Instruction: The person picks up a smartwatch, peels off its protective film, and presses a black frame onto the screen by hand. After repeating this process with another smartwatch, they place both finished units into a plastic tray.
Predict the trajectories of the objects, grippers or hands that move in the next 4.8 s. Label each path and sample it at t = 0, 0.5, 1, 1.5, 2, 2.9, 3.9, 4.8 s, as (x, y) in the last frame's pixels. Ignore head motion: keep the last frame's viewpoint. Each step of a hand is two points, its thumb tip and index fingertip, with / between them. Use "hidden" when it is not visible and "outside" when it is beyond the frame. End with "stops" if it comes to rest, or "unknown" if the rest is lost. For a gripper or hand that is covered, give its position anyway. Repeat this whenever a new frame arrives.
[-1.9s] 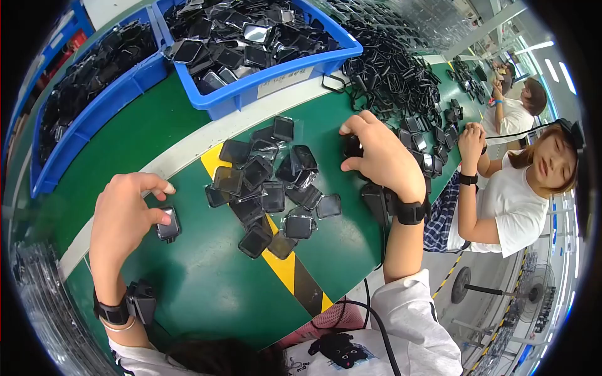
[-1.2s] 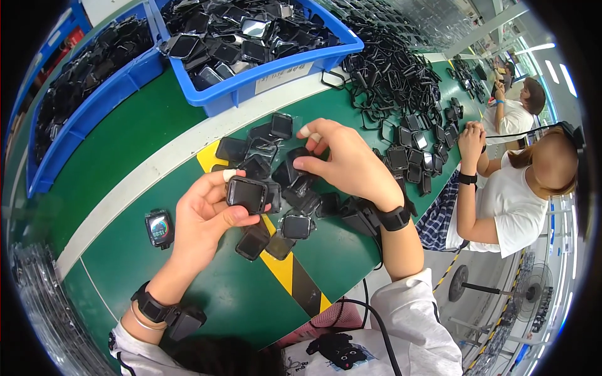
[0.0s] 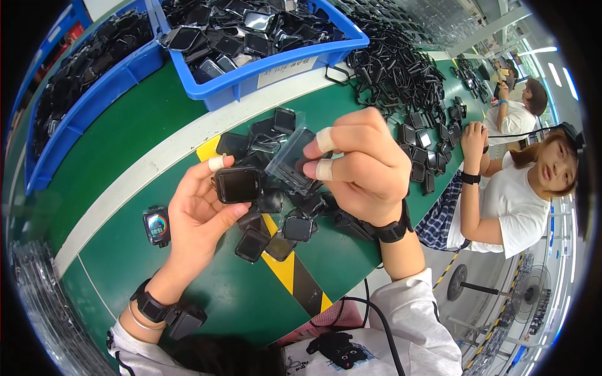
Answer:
black smartwatch body: (238, 184) (234, 179) (230, 185) (227, 199) (236, 188) (253, 185) (254, 194) (234, 204)
dark translucent protective sleeve: (294, 158) (277, 145) (299, 179) (302, 175) (276, 201) (264, 184) (260, 193) (229, 204)
left hand: (244, 209)/(226, 158) (238, 203)/(226, 153) (240, 205)/(230, 155) (243, 217)/(215, 175) (247, 209)/(231, 160) (248, 211)/(242, 155) (247, 208)/(238, 182) (230, 213)/(217, 201)
right hand: (312, 165)/(320, 166) (310, 153)/(304, 140) (304, 201)/(306, 197) (301, 200)/(306, 193) (289, 202)/(289, 185) (273, 191)/(262, 170) (261, 199)/(262, 182) (245, 216)/(256, 197)

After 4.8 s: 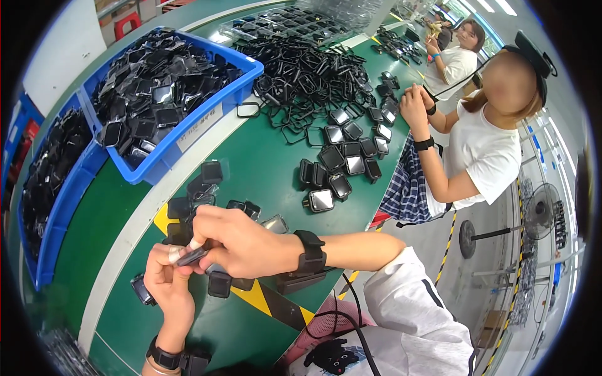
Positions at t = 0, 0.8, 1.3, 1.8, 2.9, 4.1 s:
black smartwatch body: (192, 256) (185, 243) (184, 247) (199, 245) (169, 288) hidden
dark translucent protective sleeve: (194, 256) (185, 243) (184, 247) (201, 245) (171, 288) hidden
left hand: (189, 264)/(180, 257) (185, 256)/(170, 236) (168, 252)/(152, 233) (203, 258)/(178, 229) (157, 294)/(151, 275) (168, 245)/(140, 221)
right hand: (206, 263)/(206, 245) (197, 252)/(202, 234) (199, 259)/(186, 233) (213, 263)/(193, 228) (293, 184)/(282, 153) (217, 227)/(202, 222)

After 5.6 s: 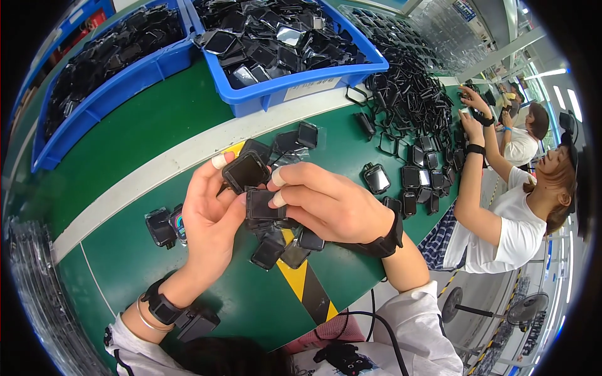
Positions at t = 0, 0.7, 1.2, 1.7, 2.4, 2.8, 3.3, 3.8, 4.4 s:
black smartwatch body: (180, 224) (180, 224) (180, 224) (180, 224) (180, 224) (180, 224) (180, 224) (180, 224) (203, 228)
dark translucent protective sleeve: (180, 224) (180, 224) (180, 224) (180, 224) (180, 224) (180, 224) (180, 224) (180, 224) (203, 228)
black smartwatch body: (245, 172) (254, 189) (246, 192) (253, 197) (267, 189) (270, 194) (278, 204) (276, 204) (188, 224)
dark translucent protective sleeve: (264, 205) (288, 197) (287, 189) (268, 200) (274, 195) (275, 194) (282, 203) (278, 203) (232, 244)
left hand: (244, 196)/(229, 151) (263, 208)/(247, 158) (281, 217)/(247, 154) (277, 220)/(256, 167) (268, 212)/(256, 169) (272, 218)/(258, 174) (264, 214)/(257, 194) (269, 211)/(266, 191) (196, 229)/(206, 216)
right hand: (291, 209)/(278, 200) (301, 195)/(295, 175) (302, 196)/(304, 169) (283, 210)/(283, 184) (289, 199)/(288, 176) (290, 193)/(286, 172) (282, 205)/(287, 191) (278, 217)/(284, 195) (360, 178)/(363, 150)

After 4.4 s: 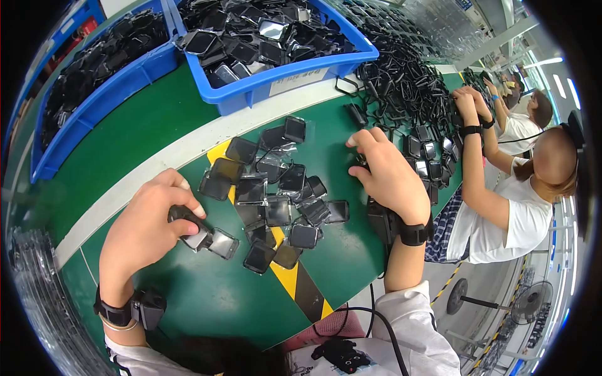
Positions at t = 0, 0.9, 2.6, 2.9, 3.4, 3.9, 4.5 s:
black smartwatch body: (190, 228) (156, 230) stops
black smartwatch body: (360, 162) (232, 165) (249, 202) (242, 208) (246, 194) (256, 201) (267, 209)
dark translucent protective sleeve: (259, 258) (257, 265) (277, 209) (282, 199) (271, 192) (264, 200) (277, 207)
left hand: (187, 229)/(196, 216) (216, 168)/(230, 140) (260, 221)/(253, 175) (252, 222)/(241, 180) (257, 215)/(247, 160) (266, 229)/(260, 174) (253, 217)/(251, 191)
right hand: (353, 171)/(355, 143) (273, 269)/(254, 254) (285, 214)/(281, 184) (291, 206)/(292, 177) (281, 199)/(282, 169) (276, 205)/(272, 181) (271, 220)/(279, 202)

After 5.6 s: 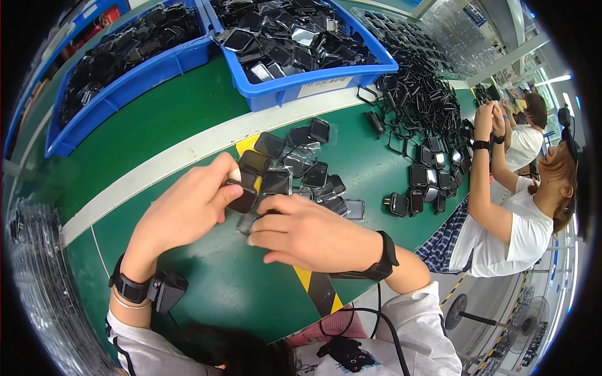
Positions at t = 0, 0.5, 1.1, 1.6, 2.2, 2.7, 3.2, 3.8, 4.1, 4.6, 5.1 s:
black smartwatch body: hidden (223, 214) (191, 210) stops
black smartwatch body: (241, 196) (238, 234) stops
dark translucent protective sleeve: (241, 196) (238, 234) (238, 234) (238, 234) (238, 234) hidden hidden hidden hidden hidden hidden
black smartwatch body: hidden hidden hidden hidden (345, 178) (259, 186) (255, 175) (272, 186) (279, 192) (289, 205) (286, 205)
dark translucent protective sleeve: hidden hidden hidden hidden hidden (300, 220) (299, 206) (297, 210) (301, 218) (297, 202) (293, 205)
left hand: (237, 190)/(230, 184) (229, 224)/(229, 208) (306, 275)/(317, 262) (307, 269)/(311, 259) (304, 235)/(307, 198) (254, 199)/(243, 167) (256, 199)/(237, 157) (270, 213)/(253, 162) (277, 217)/(264, 168) (293, 228)/(285, 181) (287, 224)/(280, 187)
right hand: (274, 263)/(259, 244) (325, 183)/(323, 163) (380, 142)/(390, 120) (379, 153)/(388, 130) (346, 192)/(353, 170) (309, 224)/(308, 199) (307, 219)/(298, 187) (313, 220)/(305, 193) (317, 215)/(318, 207) (306, 207)/(307, 187) (299, 209)/(298, 187)

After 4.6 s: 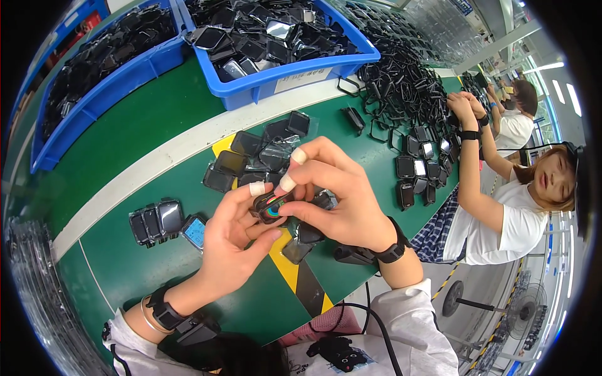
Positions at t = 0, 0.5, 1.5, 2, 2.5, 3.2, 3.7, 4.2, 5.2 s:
black smartwatch body: (270, 207) (267, 207) (271, 223) (262, 206) (257, 219) (203, 246) stops
dark translucent protective sleeve: (277, 204) (273, 206) (282, 222) (268, 206) (260, 219) (203, 246) stops
black smartwatch body: hidden hidden hidden hidden hidden hidden (399, 141) (282, 185) (260, 192)
left hand: (275, 231)/(264, 182) (269, 227)/(258, 190) (258, 225)/(257, 216) (257, 216)/(241, 186) (260, 233)/(245, 201) (202, 253)/(202, 229) (216, 237)/(223, 210) (260, 218)/(266, 178) (255, 213)/(250, 171)
right hand: (286, 208)/(285, 189) (280, 211)/(276, 189) (274, 234)/(291, 219) (277, 217)/(282, 198) (265, 228)/(270, 216) (375, 127)/(386, 120) (395, 150)/(405, 134) (290, 203)/(300, 161) (291, 197)/(293, 186)

